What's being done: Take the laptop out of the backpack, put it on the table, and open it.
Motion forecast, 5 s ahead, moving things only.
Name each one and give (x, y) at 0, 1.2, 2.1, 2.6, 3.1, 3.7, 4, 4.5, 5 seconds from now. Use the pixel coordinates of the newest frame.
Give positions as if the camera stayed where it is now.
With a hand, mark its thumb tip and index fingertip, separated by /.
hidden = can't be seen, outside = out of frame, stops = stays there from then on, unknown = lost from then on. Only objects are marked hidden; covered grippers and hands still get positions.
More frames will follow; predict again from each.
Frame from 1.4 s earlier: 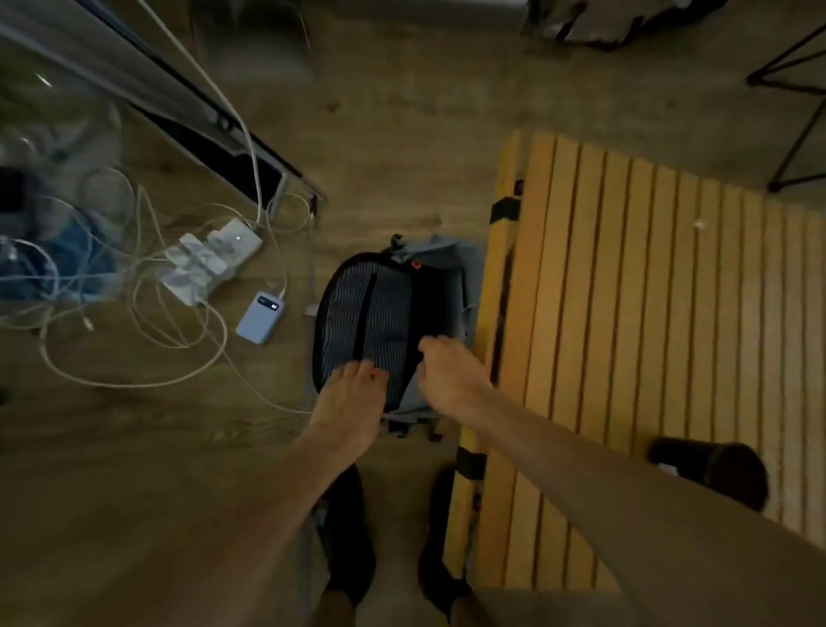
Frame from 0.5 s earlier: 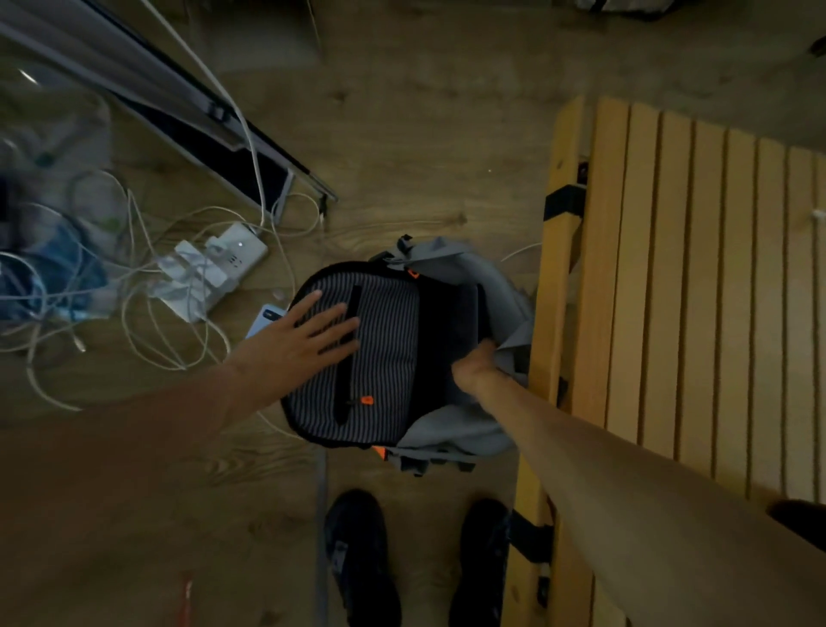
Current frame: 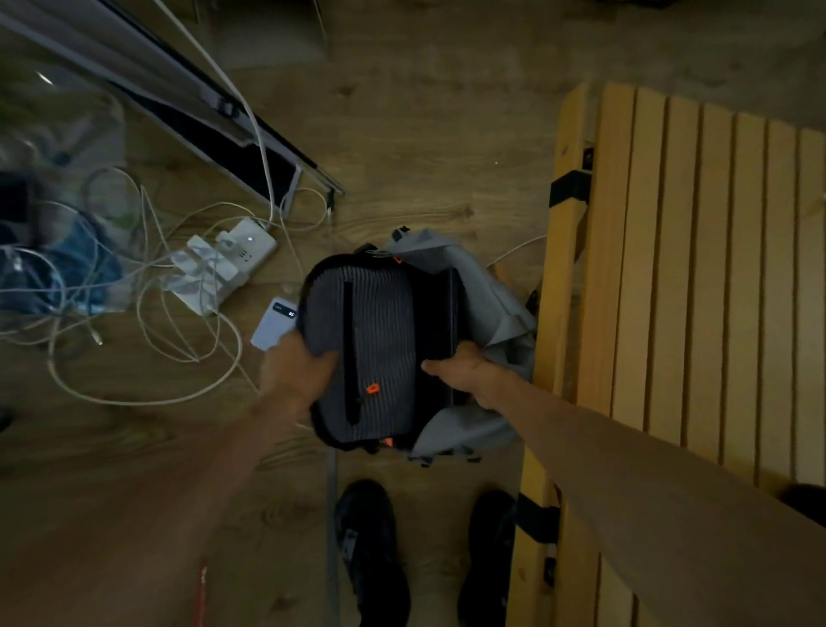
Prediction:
gray backpack: (413, 346) (394, 359) (358, 376) stops
gray laptop: (445, 330) outside outside outside outside outside outside outside outside
left hand: (332, 350)/(308, 337) (466, 365)/(489, 383) outside outside outside outside outside outside outside
right hand: (422, 362)/(451, 352) outside outside outside outside outside outside outside outside

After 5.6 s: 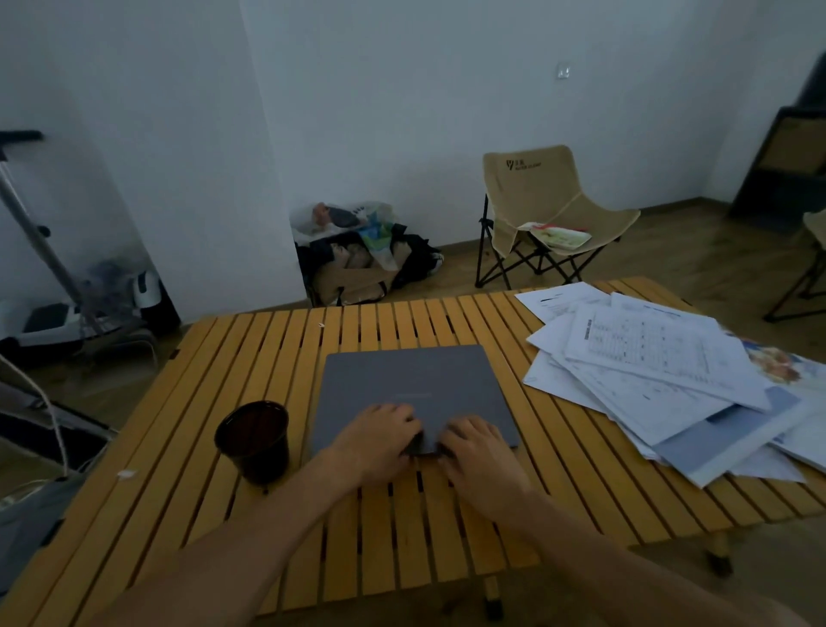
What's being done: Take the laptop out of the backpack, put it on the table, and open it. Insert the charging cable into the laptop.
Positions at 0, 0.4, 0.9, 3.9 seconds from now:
gray laptop: (410, 396) (412, 394) (412, 400) (410, 357)
white charging cable: (321, 327) (321, 327) (321, 327) (277, 229)
left hand: (415, 453)/(421, 427) (423, 453)/(430, 429) (415, 384)/(422, 380) (259, 147)/(266, 148)
right hand: (439, 454)/(434, 440) (451, 482)/(445, 475) (458, 458)/(459, 468) (427, 401)/(428, 407)

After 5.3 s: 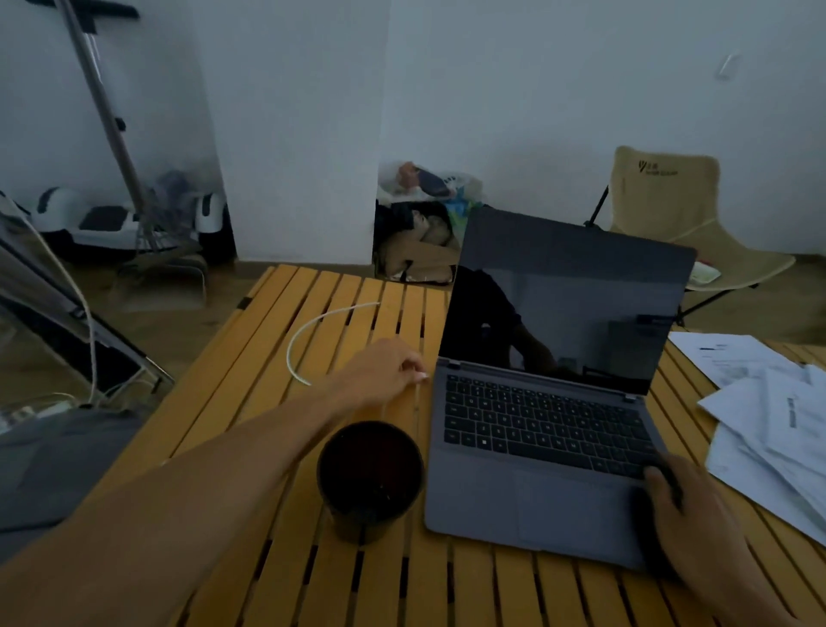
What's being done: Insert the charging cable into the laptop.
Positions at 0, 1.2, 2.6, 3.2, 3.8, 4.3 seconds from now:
gray laptop: (545, 388) (545, 388) (545, 388) (565, 401) (562, 395) (561, 394)
right hand: (648, 472)/(649, 462) (642, 468)/(649, 463) (640, 465)/(646, 463) (472, 373)/(438, 345) (465, 357)/(447, 344) (459, 353)/(448, 342)

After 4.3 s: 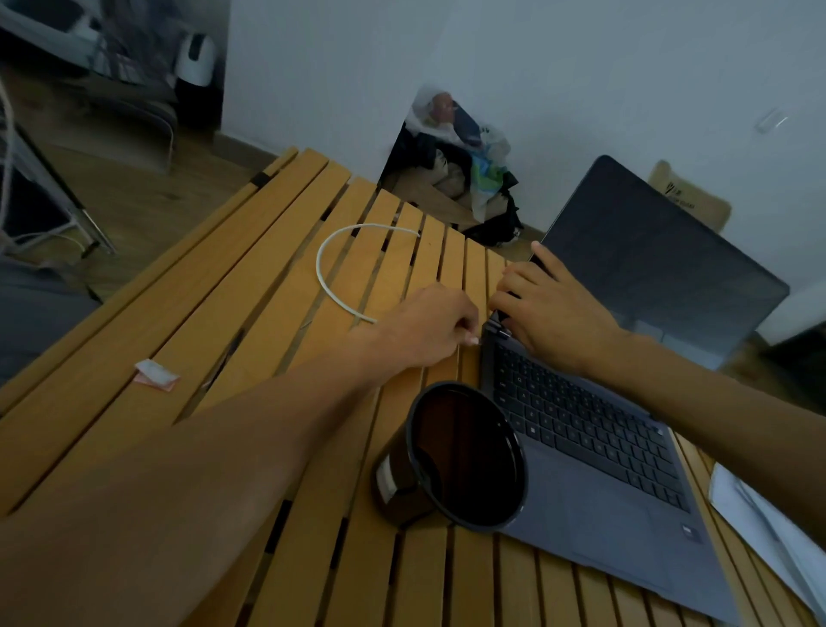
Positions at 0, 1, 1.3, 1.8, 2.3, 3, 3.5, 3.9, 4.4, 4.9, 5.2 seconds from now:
gray laptop: (591, 394) (588, 385) (613, 371) (617, 375) (620, 375) (617, 377) (605, 381) (595, 384) (619, 399) (619, 399) (626, 397)
white charging cable: (319, 266) (317, 266) (317, 262) (330, 268) (332, 269) (335, 269) (330, 269) (327, 269) (346, 265) stops
left hand: (476, 335)/(475, 340) (477, 330)/(471, 334) (488, 309)/(491, 312) (513, 319)/(519, 325) (512, 316)/(523, 323) (514, 316)/(520, 329) (505, 329)/(504, 329) (491, 343)/(484, 340) (472, 312)/(481, 307) (683, 612)/(599, 473) (602, 574)/(525, 428)
right hand: (511, 322)/(502, 307) (509, 320)/(502, 307) (543, 300)/(541, 285) (546, 302)/(545, 287) (546, 301)/(543, 286) (546, 302)/(542, 286) (532, 312)/(525, 299) (514, 321)/(505, 311) (549, 356)/(526, 322) (724, 573)/(728, 515) (687, 606)/(696, 514)

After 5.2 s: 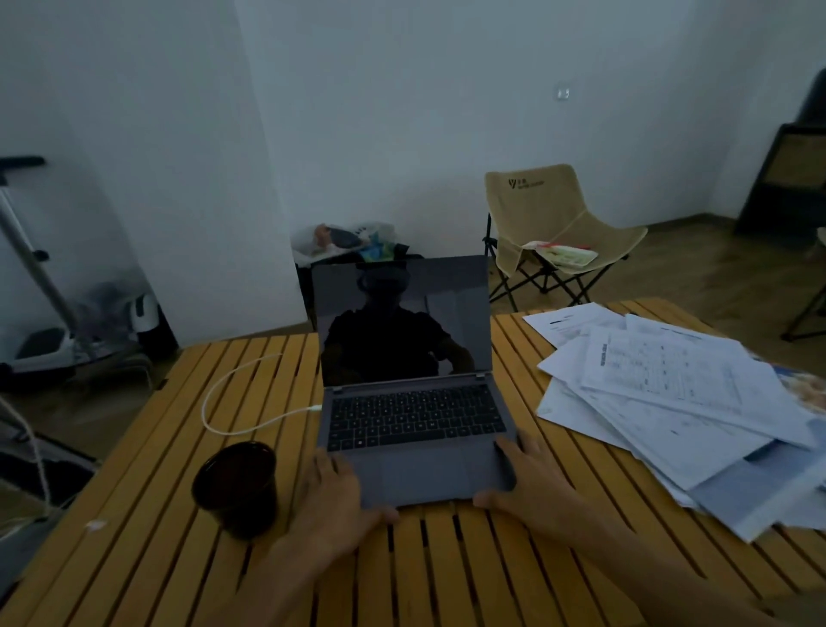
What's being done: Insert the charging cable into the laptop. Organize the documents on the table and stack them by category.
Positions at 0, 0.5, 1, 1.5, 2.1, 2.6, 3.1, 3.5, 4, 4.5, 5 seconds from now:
gray laptop: (410, 384) (396, 365) stops
printed form sheets with table: (687, 381) (687, 381) (687, 381) (665, 375) (668, 370) (612, 481) (530, 539) (544, 426) (562, 463) (533, 515) (555, 516)
text document with handwritten back: (678, 446) (678, 446) (678, 446) (678, 446) (678, 446) (678, 446) (678, 446) (678, 446) (678, 446) (693, 400) (682, 384)
left hand: (401, 505)/(334, 442) (389, 464)/(329, 418) (506, 491)/(462, 456) (635, 454)/(631, 463) (608, 452)/(613, 447) (562, 457)/(560, 460) (480, 481)/(472, 460) (498, 402)/(471, 376) (504, 478)/(495, 447) (484, 509)/(463, 473) (493, 506)/(474, 468)
right hand: (469, 495)/(495, 431) (449, 455)/(474, 401) (560, 495)/(580, 449) (711, 425)/(706, 414) (721, 418)/(724, 405) (611, 521)/(611, 533) (589, 490)/(586, 459) (617, 408)/(599, 396) (618, 454)/(613, 450) (666, 458)/(679, 440) (722, 425)/(698, 416)

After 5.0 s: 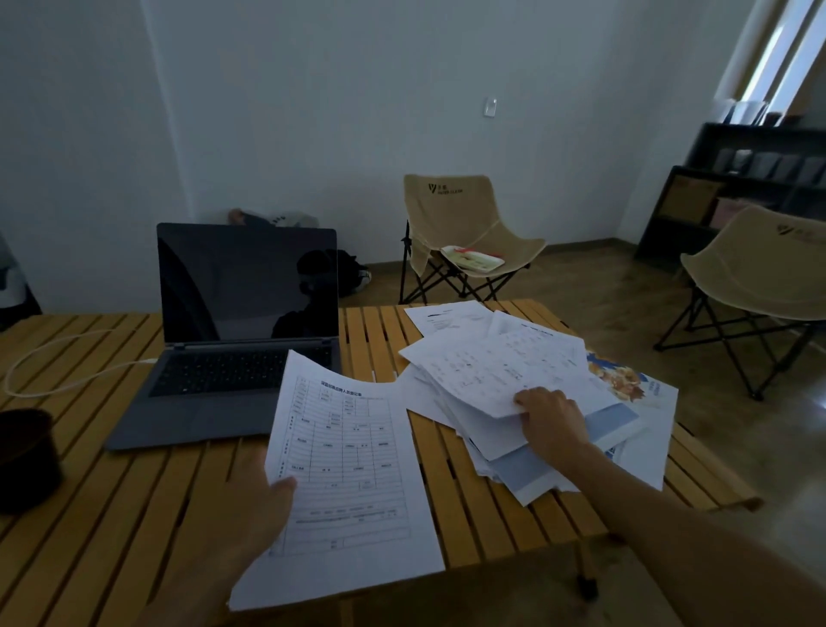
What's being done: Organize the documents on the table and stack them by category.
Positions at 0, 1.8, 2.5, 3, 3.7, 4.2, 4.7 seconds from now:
printed form sheets with table: (342, 481) (443, 431) (443, 431) (443, 431) hidden hidden hidden
text document with handwritten back: (503, 368) (509, 368) (580, 326) (355, 489) (357, 468) stops
picture sheet with blank back: hidden (523, 395) (523, 395) (523, 395) (523, 395) (526, 385) (496, 398)
left hand: (291, 475)/(285, 440) (564, 343)/(553, 345) (509, 252)/(507, 259) (294, 440)/(290, 444) (401, 435)/(402, 414) (466, 410)/(465, 415) (453, 447)/(456, 433)
right hand: (530, 405)/(517, 398) (504, 455)/(503, 420) (578, 331)/(582, 330) (407, 447)/(407, 439) (486, 422)/(481, 405) (523, 425)/(528, 409) (560, 404)/(566, 408)

